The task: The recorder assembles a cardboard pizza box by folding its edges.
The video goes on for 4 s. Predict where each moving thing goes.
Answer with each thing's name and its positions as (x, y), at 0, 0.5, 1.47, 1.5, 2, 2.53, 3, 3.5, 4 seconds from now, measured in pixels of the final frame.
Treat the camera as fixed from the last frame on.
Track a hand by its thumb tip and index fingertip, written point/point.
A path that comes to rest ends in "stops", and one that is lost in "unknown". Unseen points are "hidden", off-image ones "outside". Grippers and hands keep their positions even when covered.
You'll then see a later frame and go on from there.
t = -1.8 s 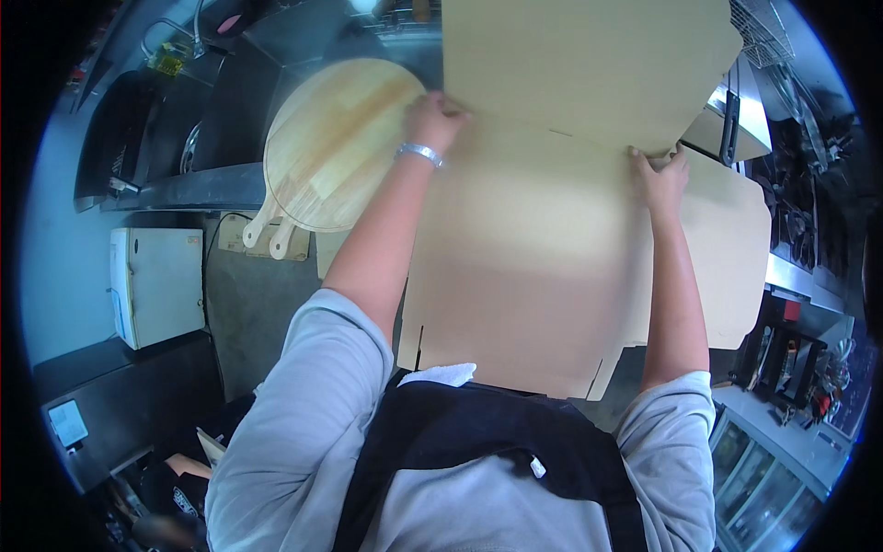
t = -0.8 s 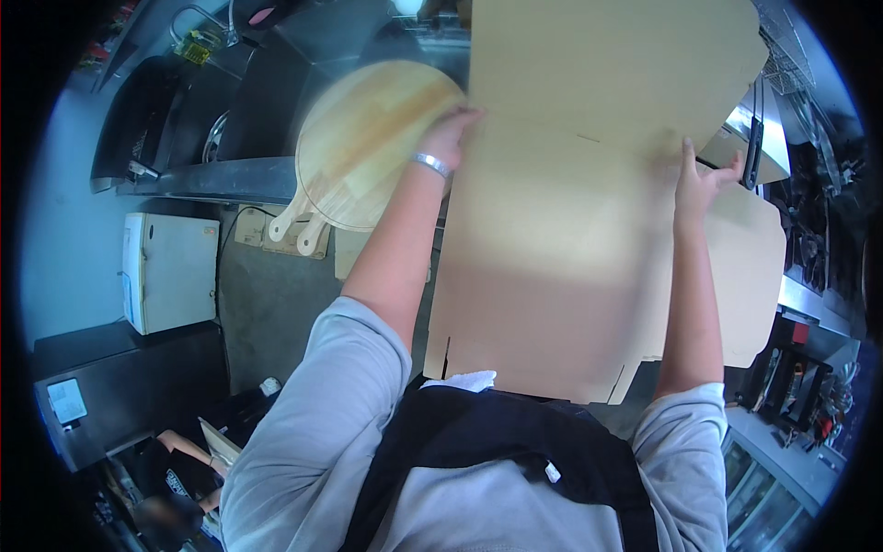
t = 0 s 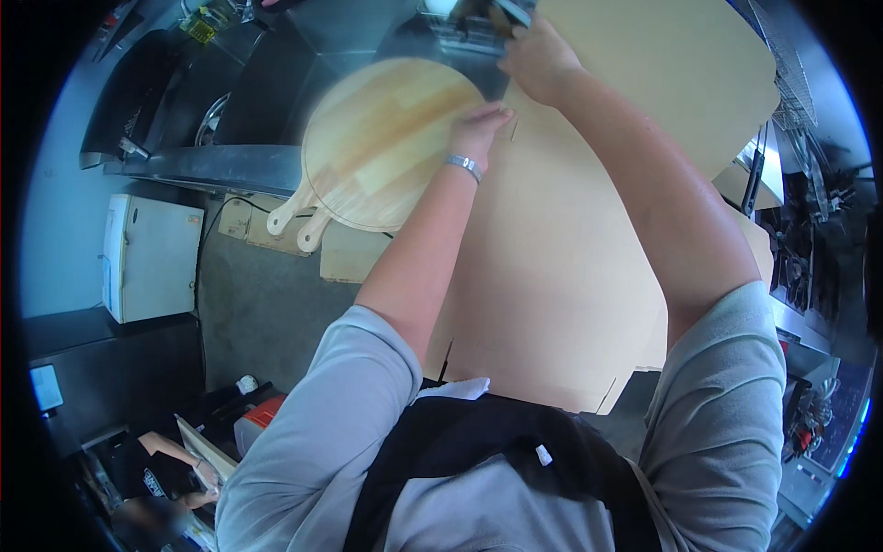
left hand: (508, 112)/(499, 103) (500, 114)/(494, 106) (503, 126)/(496, 112) (507, 125)/(498, 112) (515, 114)/(502, 107) (507, 113)/(495, 110) (505, 113)/(495, 106) (491, 110)/(481, 77) (493, 117)/(470, 86)
right hand: (519, 70)/(512, 71) (520, 71)/(512, 69) (645, 136)/(645, 118) (672, 162)/(678, 146) (666, 210)/(667, 208) (666, 202)/(672, 192) (666, 205)/(671, 198) (669, 205)/(684, 197) (660, 208)/(679, 199)

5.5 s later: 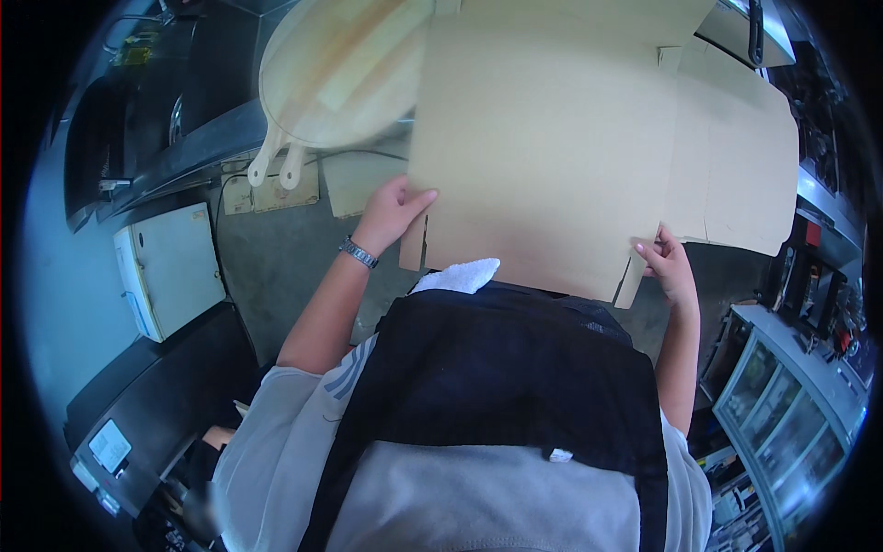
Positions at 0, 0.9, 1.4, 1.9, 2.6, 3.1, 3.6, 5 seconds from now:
brown cardboard pizza box: (549, 124) (554, 132) (567, 117) (568, 111) (567, 119) (567, 113) (573, 118) (567, 125)
left hand: (433, 193)/(429, 189) (386, 191)/(397, 163) (406, 201)/(409, 169) (394, 174)/(408, 165) (435, 162)/(435, 158) (433, 157)/(432, 156) (448, 146)/(444, 144) (447, 151)/(433, 145)
right hand: (635, 242)/(638, 226) (640, 273)/(652, 233) (658, 261)/(648, 249) (669, 232)/(651, 214) (641, 212)/(643, 203) (656, 206)/(647, 201) (656, 195)/(653, 184) (649, 196)/(662, 198)

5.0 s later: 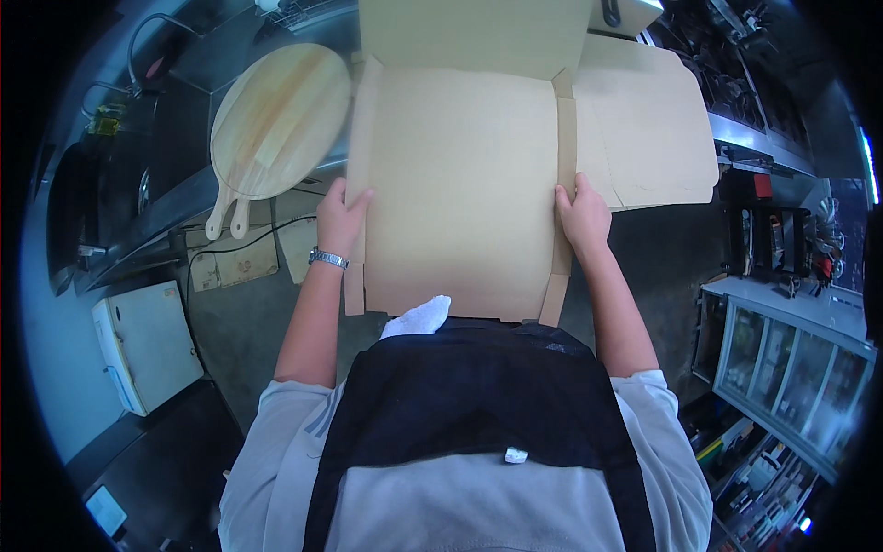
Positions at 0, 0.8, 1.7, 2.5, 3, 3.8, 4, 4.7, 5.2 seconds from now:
brown cardboard pizza box: (466, 145) (464, 142) (444, 120) (444, 125) (447, 128) (449, 131) stops
left hand: (368, 192)/(356, 189) (365, 183)/(356, 177) (352, 141)/(341, 123) (335, 195)/(356, 168) (348, 241)/(383, 227) (378, 268)/(391, 230) (406, 261)/(421, 227) (421, 249)/(438, 218) (442, 244)/(458, 212)
right hand: (560, 189)/(575, 188) (558, 179)/(564, 170) (554, 129)/(557, 106) (554, 213)/(563, 194) (555, 210)/(562, 192) (552, 219)/(543, 184) (548, 221)/(537, 189) (551, 214)/(538, 189) (552, 213)/(539, 190)

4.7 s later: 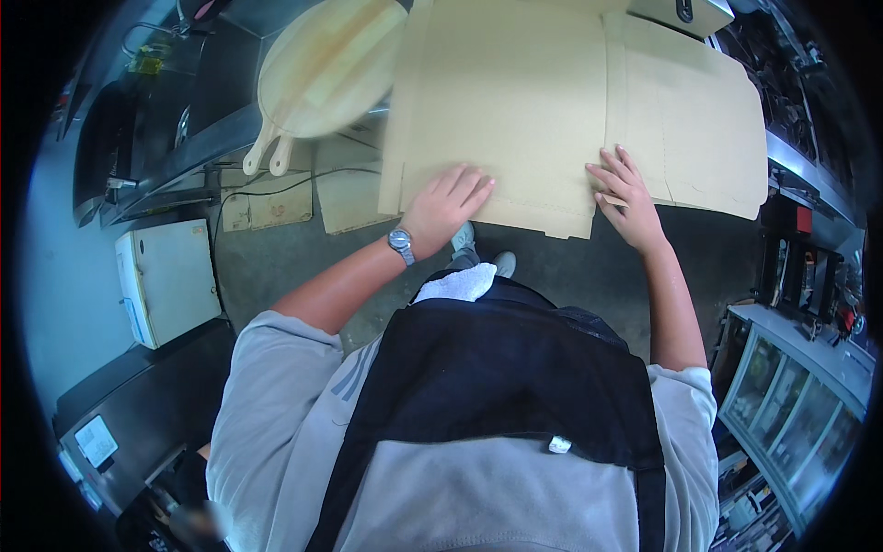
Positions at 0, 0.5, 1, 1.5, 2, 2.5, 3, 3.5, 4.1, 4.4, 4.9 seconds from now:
brown cardboard pizza box: (508, 99) (508, 100) (503, 96) (503, 88) (507, 72) (506, 64) (503, 60) (491, 60) (497, 77) (495, 83) (495, 95)
left hand: (464, 208)/(487, 180) (487, 206)/(508, 176) (490, 196)/(508, 171) (484, 190)/(503, 175) (488, 171)/(495, 163) (490, 160)/(490, 152) (485, 156)/(486, 151) (350, 150)/(349, 123) (378, 173)/(396, 162) (376, 168)/(389, 158) (389, 175)/(398, 167)

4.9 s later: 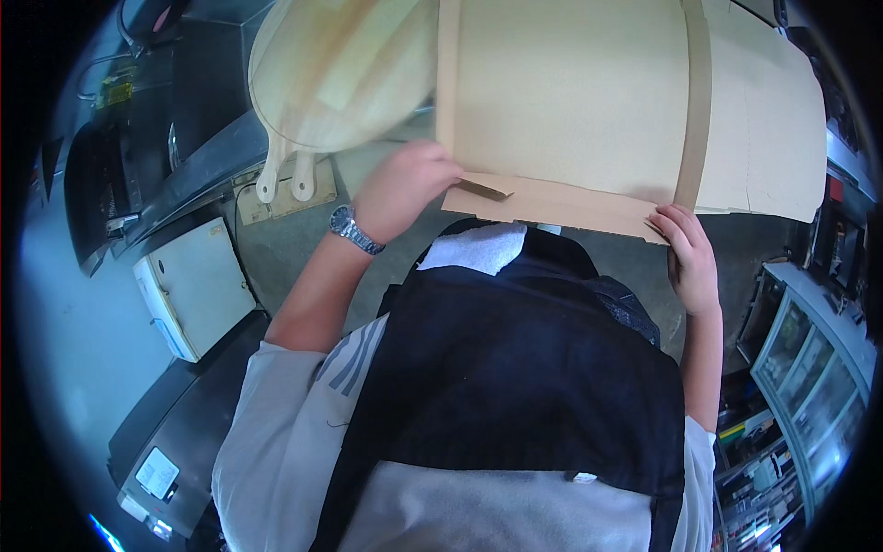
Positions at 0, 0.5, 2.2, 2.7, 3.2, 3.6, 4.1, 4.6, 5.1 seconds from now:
brown cardboard pizza box: (573, 83) (580, 45) (585, 28) (579, 30) (578, 54) (576, 71) (578, 68) (578, 72) (576, 75)
left hand: (450, 185)/(458, 173) (463, 208)/(475, 176) (426, 94)/(425, 115) (450, 117)/(435, 124) (442, 171)/(448, 158) (463, 203)/(467, 177) (505, 188)/(519, 173) stops
right hand: (672, 241)/(658, 215) (654, 238)/(641, 206) (685, 158)/(706, 152) (651, 168)/(660, 160) (646, 216)/(653, 204) (649, 226)/(668, 219) (647, 226)/(664, 201) (650, 234)/(660, 211) (652, 226)/(645, 210)

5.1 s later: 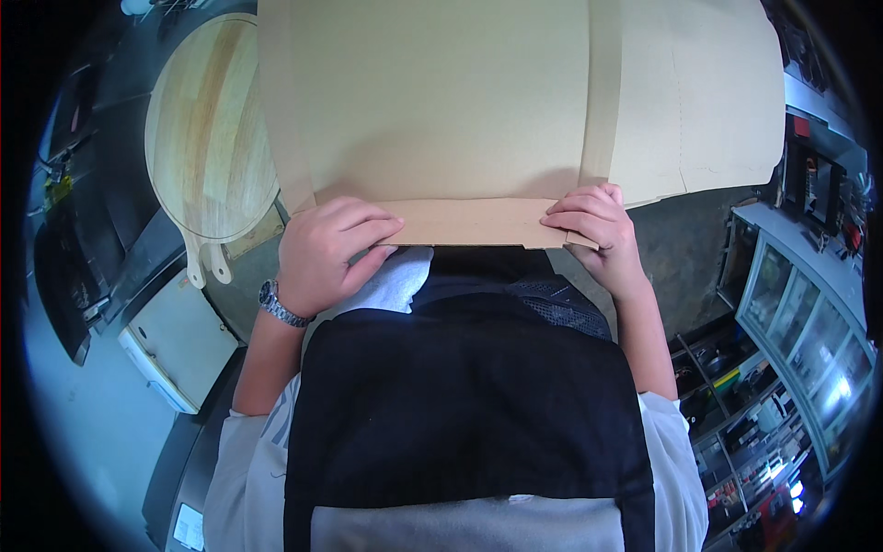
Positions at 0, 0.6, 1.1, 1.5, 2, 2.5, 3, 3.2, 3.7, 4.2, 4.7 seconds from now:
brown cardboard pizza box: (441, 88) (440, 70) (441, 50) (440, 46) (431, 59) (437, 54) (429, 60) (430, 64) (427, 78) (429, 83) (414, 88)
left hand: (383, 248)/(395, 225) (385, 198)/(378, 197) (393, 180)/(378, 185) (400, 165)/(377, 174) (392, 171)/(390, 144) (401, 191)/(396, 166) (391, 190)/(387, 172) (397, 204)/(394, 200) (409, 236)/(416, 228) (405, 253)/(391, 259) (317, 227)/(345, 206)
right hand: (567, 235)/(554, 221) (563, 205)/(560, 197) (559, 182)/(561, 176) (558, 168)/(562, 162) (553, 189)/(526, 155) (496, 184)/(524, 165) (498, 192)/(523, 175) (513, 211)/(519, 203) (508, 234)/(494, 217) (504, 239)/(500, 230) (479, 255)/(443, 229)

